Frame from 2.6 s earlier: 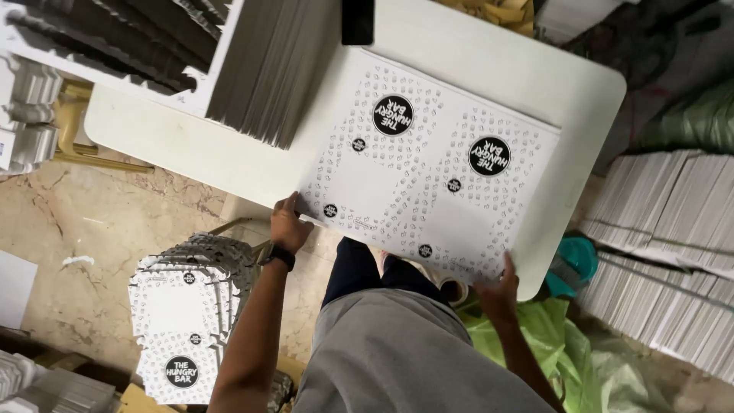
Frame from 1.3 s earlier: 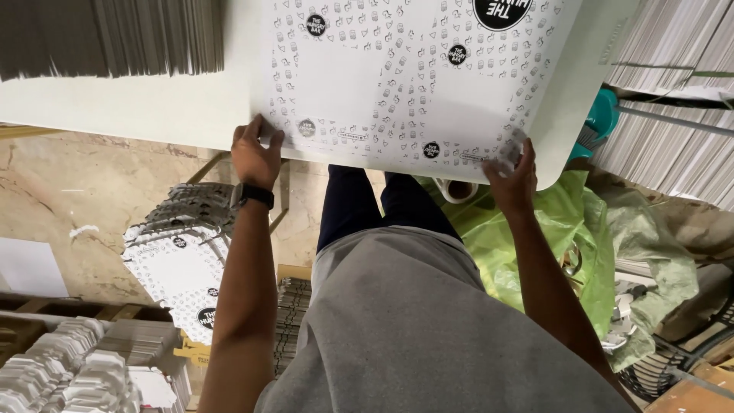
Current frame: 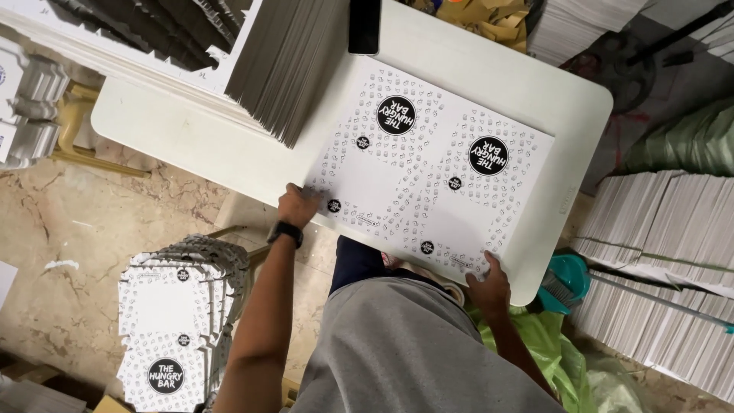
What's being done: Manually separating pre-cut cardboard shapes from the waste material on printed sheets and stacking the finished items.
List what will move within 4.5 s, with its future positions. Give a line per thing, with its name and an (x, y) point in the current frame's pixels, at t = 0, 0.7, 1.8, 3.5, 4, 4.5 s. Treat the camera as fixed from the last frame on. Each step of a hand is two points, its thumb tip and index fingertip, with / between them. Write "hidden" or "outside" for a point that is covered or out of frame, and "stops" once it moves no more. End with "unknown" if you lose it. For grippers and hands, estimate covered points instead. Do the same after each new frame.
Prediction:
bunch of printed die-cut cardboard sheets: (427, 170) (428, 169) (397, 181) hidden (390, 178) (397, 168)
stack of printed cardboard sheets: (427, 170) (444, 120) stops
left hand: (320, 197)/(303, 196) (344, 201)/(335, 196) (387, 268)/(379, 265) unknown
right hand: (468, 274)/(486, 253) (500, 253)/(514, 257) (426, 280)/(445, 278) unknown

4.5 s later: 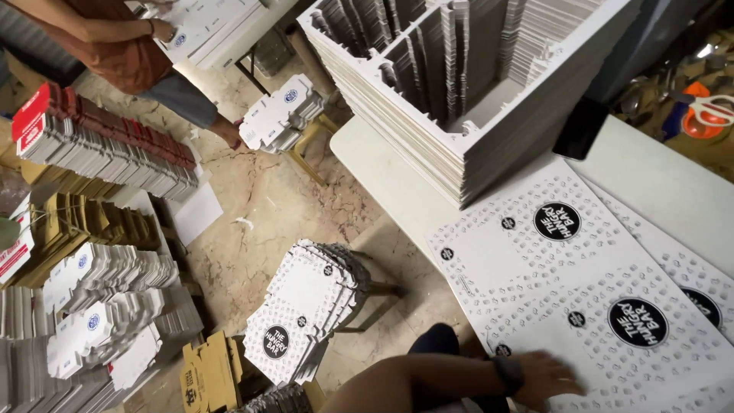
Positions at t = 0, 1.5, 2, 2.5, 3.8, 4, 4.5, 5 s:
bunch of printed die-cut cardboard sheets: (568, 281) (561, 282) (555, 282) (564, 280) (554, 284) (558, 291) (564, 297) (574, 301)
left hand: outside/(588, 391) (544, 404)/(616, 403) (544, 388)/(611, 401) (547, 383)/(616, 397) outside/(611, 401) (545, 410)/(605, 403) (687, 381)/(679, 318) (713, 390)/(681, 311)
right hand: (529, 387)/(531, 367) outside outside outside outside outside (712, 375)/(708, 394) (710, 389)/(718, 401)

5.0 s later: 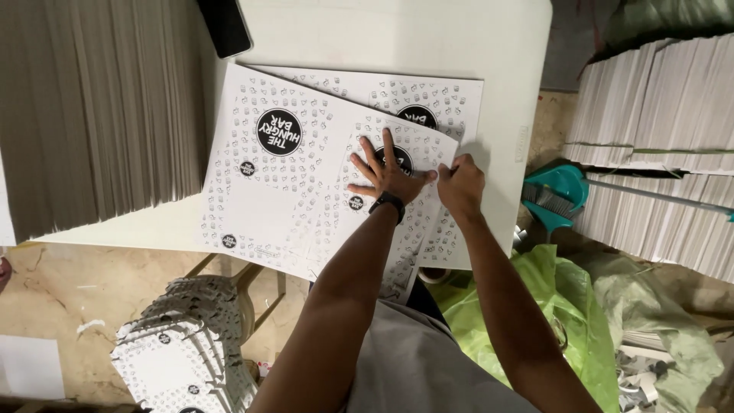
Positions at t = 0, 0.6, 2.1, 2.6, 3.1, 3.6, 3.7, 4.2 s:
bunch of printed die-cut cardboard sheets: (323, 184) (324, 179) (319, 174) (319, 175) (320, 175) (323, 174) (324, 164) (324, 178)
left hand: (435, 174)/(386, 129) (433, 175)/(389, 128) (416, 218)/(399, 162) (419, 220)/(400, 162) (406, 227)/(400, 163) (408, 225)/(402, 157) (400, 210)/(394, 156) (364, 141)/(365, 102)
right hand: (442, 165)/(451, 168) (448, 162)/(459, 166) (444, 176)/(422, 198) (436, 177)/(426, 207) (450, 180)/(429, 206) (451, 169)/(438, 186) (445, 171)/(439, 184) (445, 180)/(438, 183)

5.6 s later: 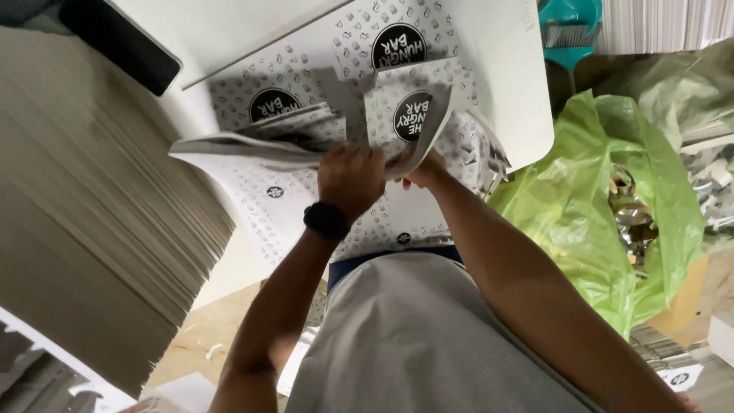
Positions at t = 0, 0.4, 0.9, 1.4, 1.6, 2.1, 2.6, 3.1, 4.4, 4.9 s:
bunch of printed die-cut cardboard sheets: (338, 172) (354, 183) (365, 172) (372, 168) (369, 162) (374, 187) (372, 192) (364, 183) (362, 184) (357, 178)
left hand: (380, 173)/(374, 167) (370, 202)/(365, 211) (377, 191)/(375, 203) (378, 154)/(363, 164) (373, 136)/(358, 137) (368, 191)/(362, 207) (363, 214)/(353, 216) (370, 178)/(355, 187) (381, 211)/(376, 217) (373, 174)/(352, 177)
right hand: (394, 173)/(397, 167) (382, 176)/(393, 180) (375, 183)/(390, 173) (386, 169)/(395, 171) (384, 186)/(401, 189) (391, 193)/(401, 195) (386, 195)/(406, 199) (386, 180)/(395, 190) (385, 175)/(393, 177) (381, 177)/(389, 176)

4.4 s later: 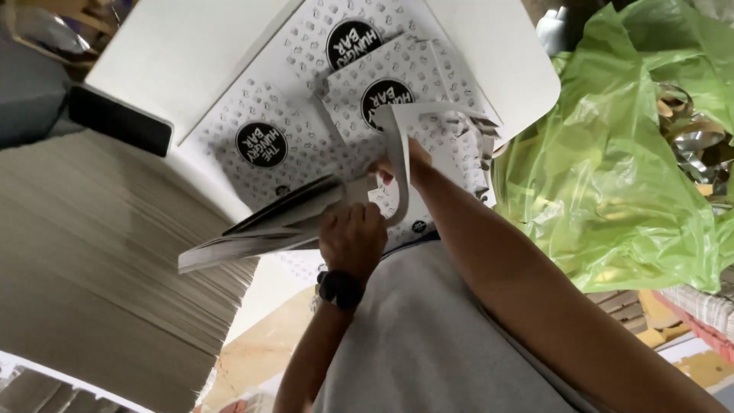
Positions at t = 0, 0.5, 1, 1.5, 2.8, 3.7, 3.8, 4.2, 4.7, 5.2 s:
bunch of printed die-cut cardboard sheets: (350, 189) (344, 184) (344, 187) (334, 198) (363, 188) (371, 188) (370, 186) (361, 172) (352, 173) (358, 177)
left hand: (370, 213)/(365, 221) (352, 180)/(332, 188) (339, 189)/(328, 185) (334, 202)/(301, 201) (378, 255)/(382, 253) (429, 236)/(417, 233) (430, 234)/(422, 232) (426, 228)/(420, 237) (400, 238)/(414, 247) (405, 243)/(413, 251)
right hand: (374, 172)/(384, 172) (373, 175)/(382, 171) (367, 194)/(391, 190) (376, 190)/(391, 191) (404, 229)/(416, 220) (415, 247)/(437, 234) (415, 242)/(436, 233) (411, 228)/(432, 220) (419, 226)/(436, 227) (421, 230)/(433, 235)

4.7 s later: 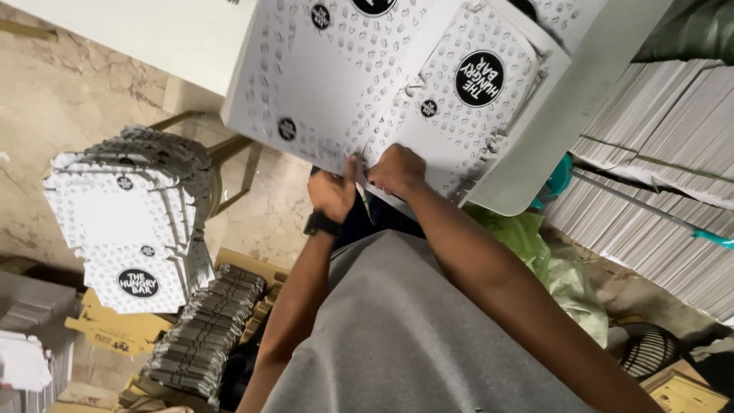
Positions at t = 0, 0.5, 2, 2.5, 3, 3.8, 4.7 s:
bunch of printed die-cut cardboard sheets: (396, 69) (394, 78) (369, 55) hidden hidden (377, 62) (377, 66)
left hand: (354, 156)/(343, 179) (350, 165)/(339, 180) (329, 153)/(320, 139) unknown
right hand: (366, 172)/(378, 185) (370, 173)/(374, 185) (363, 170)/(360, 161) unknown

